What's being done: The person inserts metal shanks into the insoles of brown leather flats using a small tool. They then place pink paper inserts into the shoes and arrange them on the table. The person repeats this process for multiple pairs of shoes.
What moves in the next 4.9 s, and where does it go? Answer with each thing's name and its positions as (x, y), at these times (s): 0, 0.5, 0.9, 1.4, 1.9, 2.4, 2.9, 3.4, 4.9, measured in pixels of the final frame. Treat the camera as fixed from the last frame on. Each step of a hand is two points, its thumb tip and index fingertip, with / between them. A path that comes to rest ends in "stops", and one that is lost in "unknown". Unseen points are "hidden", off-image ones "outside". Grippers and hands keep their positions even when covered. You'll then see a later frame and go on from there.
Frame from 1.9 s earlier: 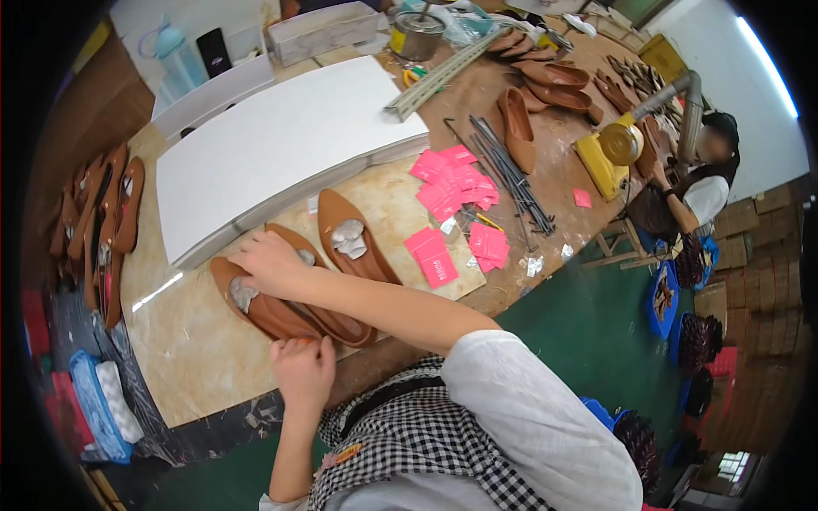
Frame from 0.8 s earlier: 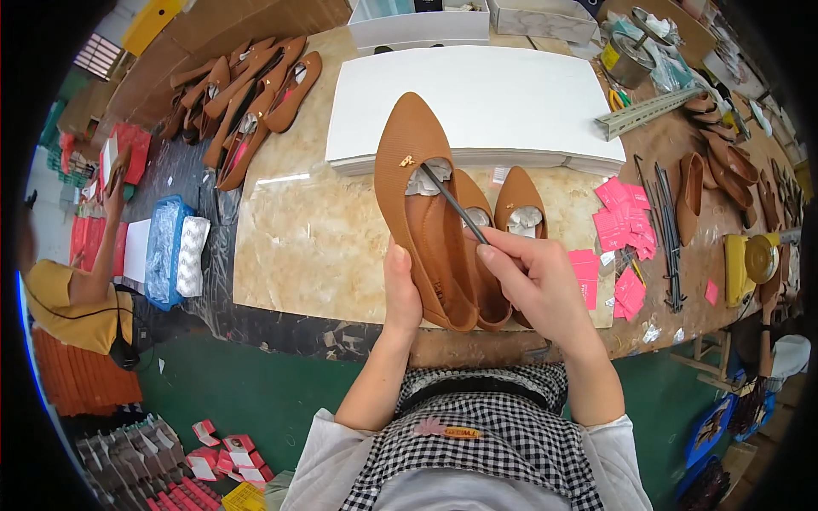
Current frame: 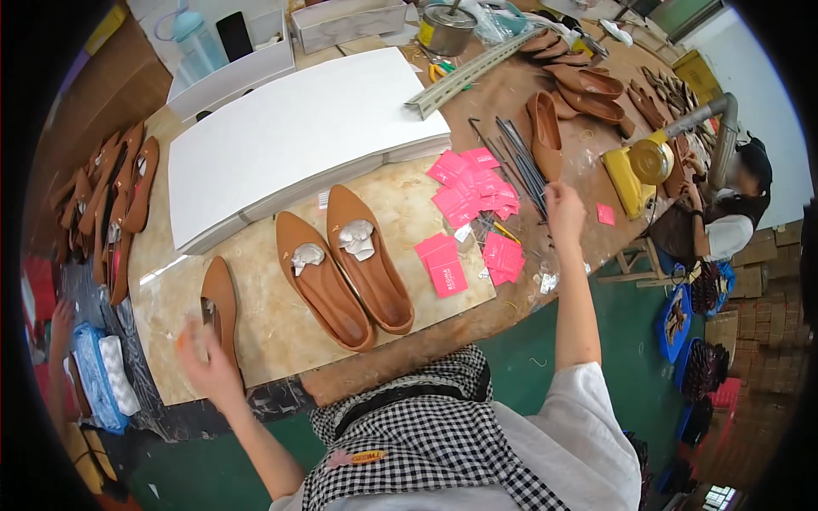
brown leather flat: (322, 284) (305, 286) (278, 266) (279, 274) (240, 316) (240, 316) (240, 316) (240, 316) hidden
brown leather flat: (368, 262) (368, 262) (368, 262) (368, 262) (368, 262) (327, 277) (278, 281) (262, 287) hidden
thin dark shank rod: (237, 301) (213, 347) (213, 347) (213, 347) (213, 347) (213, 347) (213, 347) (213, 347) hidden
thin dark shank rod: hidden (422, 187) (286, 272) (281, 270) (264, 291) (247, 311) (232, 331) (232, 331) hidden
thin dark shank rod: hidden hidden hidden hidden hidden (416, 223) (311, 273) (289, 267) hidden
left hand: (221, 325)/(199, 310) (279, 307)/(315, 291) (256, 302)/(276, 276) (261, 321)/(274, 281) (332, 288)/(305, 260) (322, 280)/(330, 259) (285, 299)/(288, 272) (281, 322)/(287, 283) (327, 168)/(346, 139)
right hand: (544, 188)/(546, 187) (456, 233)/(452, 211) (327, 313)/(313, 283) (300, 309)/(293, 281) (557, 212)/(560, 213) (442, 278)/(439, 245) (349, 317)/(339, 289) (320, 302)/(311, 278) (572, 161)/(570, 153)

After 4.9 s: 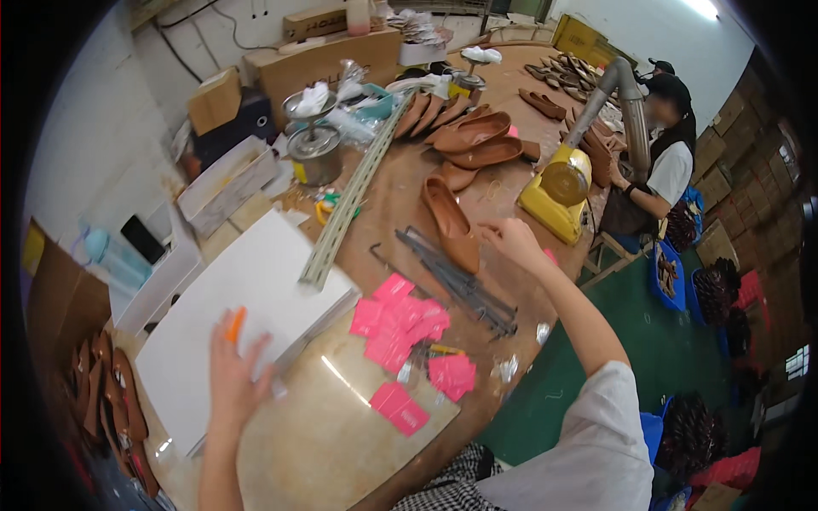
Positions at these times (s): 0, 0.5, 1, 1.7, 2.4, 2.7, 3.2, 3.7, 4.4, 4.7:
brown leather flat: hidden hidden hidden (403, 125) (370, 237) (285, 460) (273, 507) (271, 507) outside outside
brown leather flat: hidden hidden hidden (420, 129) (388, 349) (342, 461) (299, 463) (295, 468) (274, 496) (274, 496)
brown leather flat: hidden hidden hidden hidden hidden (314, 393) (304, 429) (335, 432) (332, 423) (225, 497)
brown leather flat: (483, 153) (480, 153) (485, 230) (483, 233) (483, 233) (483, 233) (483, 233) (483, 233) (432, 365) (338, 437)
brown leather flat: (470, 132) (458, 133) (464, 203) (469, 209) stops
left hand: (261, 369)/(262, 340) (299, 368)/(299, 341) (337, 353)/(340, 326) (285, 341)/(268, 310) (269, 320)/(252, 295) (293, 484)/(258, 470) outside (365, 509)/(344, 503) (395, 493)/(383, 478) outside
right hand: (485, 233)/(480, 224) (440, 147)/(453, 144) (468, 202)/(474, 208) (408, 121)/(434, 115) (450, 290)/(440, 282) (316, 440)/(304, 436) (329, 417)/(323, 395) (376, 391)/(361, 379) (437, 358)/(437, 345) (331, 454)/(324, 428)

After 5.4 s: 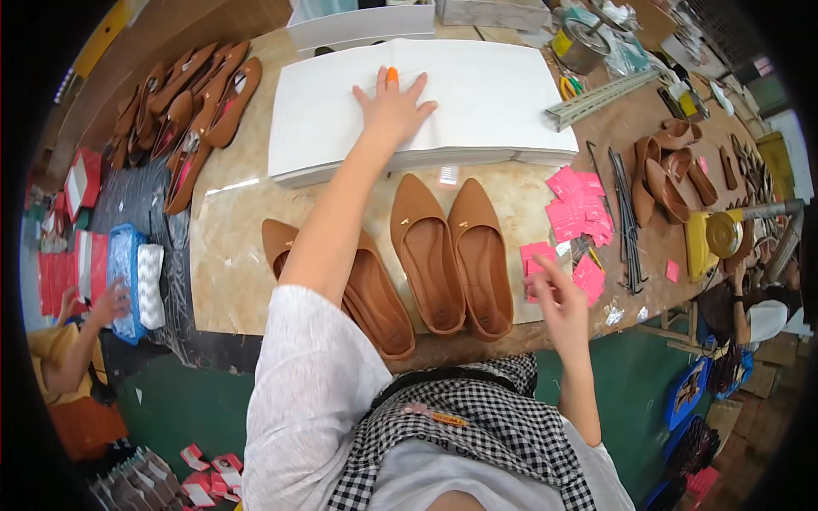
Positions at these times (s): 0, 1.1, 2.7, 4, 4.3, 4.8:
white stuffing paper: hidden hidden (478, 222) (414, 220) stops
white stuffing paper: hidden hidden hidden (465, 268) (401, 279) (363, 288)
left hand: (430, 102)/(421, 73) (507, 342)/(487, 338) (442, 283)/(442, 279) (518, 321)/(519, 313) (394, 263)/(385, 223) (435, 340)/(423, 336)
right hand: (536, 282)/(537, 254) (478, 249)/(475, 224) (454, 256)/(454, 214) (546, 257)/(512, 240) (438, 319)/(441, 242) (364, 265)/(362, 257)

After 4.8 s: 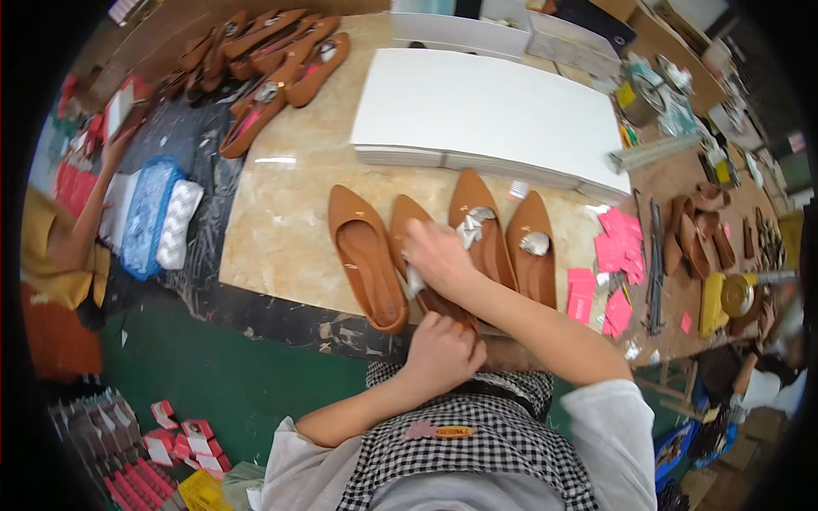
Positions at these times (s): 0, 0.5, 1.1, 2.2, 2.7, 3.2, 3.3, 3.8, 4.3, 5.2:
brown leather flat: (428, 281) (433, 235) (458, 230) (443, 227) (384, 243) stops
brown leather flat: (482, 236) (482, 236) (482, 236) (482, 236) (504, 252) (495, 223) (489, 223) (474, 228) (430, 255) (430, 255)
brown leather flat: (532, 253) (532, 253) (532, 253) (532, 253) (532, 253) (532, 253) (532, 253) (532, 253) (532, 265) (508, 245)
thin dark shank rod: hidden hidden (651, 231) (461, 222) (379, 256) stops
thin dark shank rod: hidden hidden hidden hidden (653, 260) (515, 247) (508, 244) (485, 225) (437, 269) (437, 269)
thin dark shank rod: hidden hidden hidden hidden hidden hidden hidden hidden (654, 264) (534, 251)
white stuffing paper: (534, 243) (534, 243) (534, 243) (534, 243) (534, 243) (534, 243) (534, 243) (534, 243) (535, 239) (519, 218)
white stuffing paper: (473, 226) (473, 226) (473, 226) (473, 226) (468, 223) (469, 193) (469, 198) (472, 200) (444, 223) (444, 223)
white stuffing paper: (415, 277) (433, 232) (447, 194) (454, 196) (396, 213) stops
left hand: (476, 340)/(464, 335) (457, 319)/(456, 299) (429, 233)/(473, 232) (434, 250)/(445, 240) (451, 261)/(439, 229) (461, 236)/(475, 228) (456, 238)/(469, 227) (462, 258)/(471, 239) (504, 276)/(488, 236) (492, 267)/(483, 236)
right hand: (416, 257)/(416, 250) (458, 212)/(460, 189) (651, 260)/(652, 266) (478, 269)/(483, 243) (654, 295)/(658, 298) (554, 309)/(558, 280) (538, 307)/(540, 278) (505, 269)/(512, 245) (656, 297)/(658, 297) (546, 288)/(546, 263)

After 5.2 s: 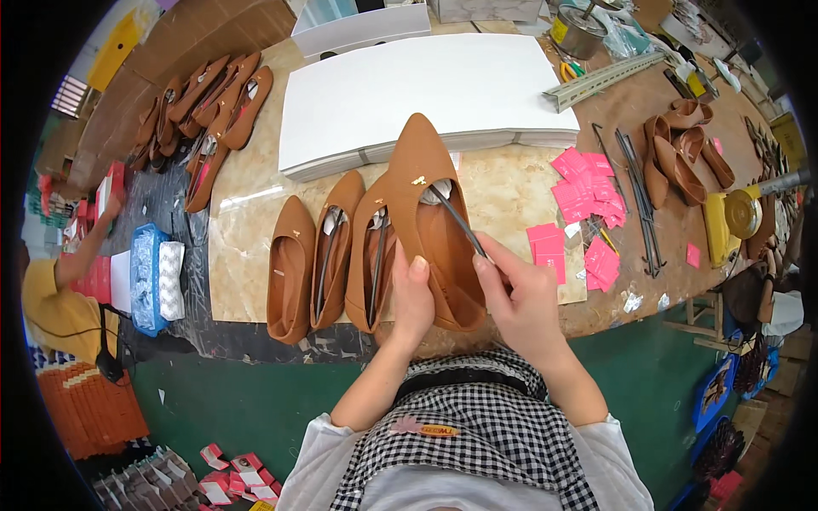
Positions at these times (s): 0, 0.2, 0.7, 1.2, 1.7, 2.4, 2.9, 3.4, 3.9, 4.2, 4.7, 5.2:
brown leather flat: (372, 255) (372, 255) (390, 223) hidden hidden hidden hidden hidden hidden hidden hidden hidden
brown leather flat: (290, 268) (290, 268) (290, 268) (290, 268) (285, 264) (313, 284) (331, 267) (374, 251) stops
brown leather flat: (435, 224) (434, 219) (420, 271) hidden hidden hidden hidden hidden hidden hidden hidden hidden
brown leather flat: (679, 170) (679, 170) (679, 170) (679, 170) (664, 167) (669, 177) (415, 222) (418, 212) stops
brown leather flat: hidden hidden hidden hidden (694, 147) (685, 149) (473, 259) (482, 264) (483, 253) stops
thin dark shank rod: (459, 224) (449, 218) (412, 286) hidden hidden hidden hidden hidden hidden hidden hidden hidden
white stuffing paper: (436, 193) (441, 185) (432, 246) hidden hidden hidden hidden hidden hidden hidden hidden hidden
white stuffing paper: (380, 218) (380, 218) (396, 220) hidden hidden hidden hidden hidden hidden hidden hidden hidden
pink paper tag: hidden hidden hidden hidden hidden hidden hidden (591, 213) (634, 221) (549, 237) stops
left hand: (417, 251)/(418, 220) (427, 261)/(429, 226) (391, 284)/(380, 258) (162, 86)/(147, 70) (265, 278)/(256, 265) (294, 292)/(291, 283) (314, 281)/(307, 260) (359, 264)/(343, 238) (478, 344)/(473, 328) (465, 291)/(461, 273) (462, 279)/(460, 258) (467, 261)/(463, 256)
right hand: (481, 260)/(478, 233) (457, 258)/(463, 229) (538, 262)/(532, 245) (566, 278)/(563, 265) (684, 181)/(688, 162) (690, 172)/(683, 163) (448, 257)/(446, 222) (586, 218)/(588, 211) (672, 200)/(667, 189) (495, 252)/(490, 246) (482, 263)/(477, 256) (489, 263)/(487, 251)

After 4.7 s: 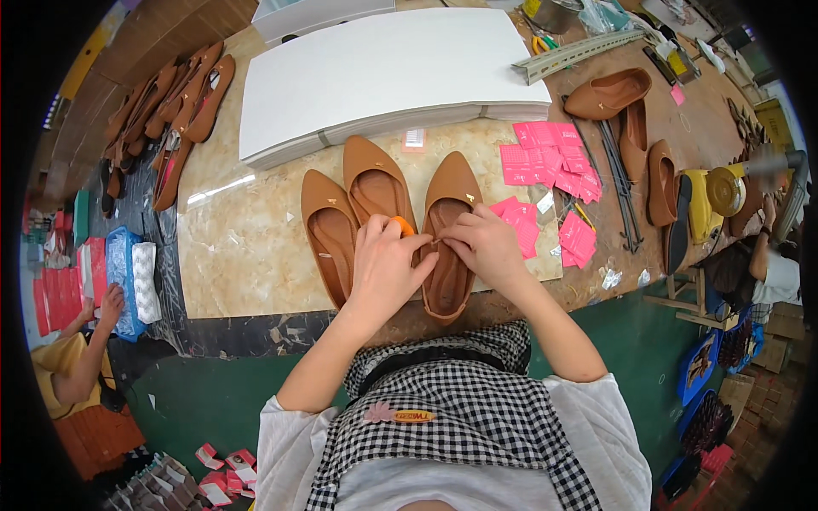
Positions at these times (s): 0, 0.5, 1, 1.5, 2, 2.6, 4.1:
pink paper tag: (514, 215) (518, 216) (488, 277) (470, 268) (472, 271) (473, 246) (473, 246)
left hand: (431, 260)/(428, 239) (435, 241)/(430, 236) (440, 237)/(441, 239) (445, 247)/(444, 241) (445, 251)/(443, 245) (425, 242)/(420, 233) (370, 270)/(367, 258)
right hand: (452, 243)/(446, 235) (459, 242)/(456, 230) (473, 261)/(464, 250) (463, 246)/(462, 239) (458, 247)/(462, 243) (548, 209)/(552, 202) (392, 238)/(391, 236)

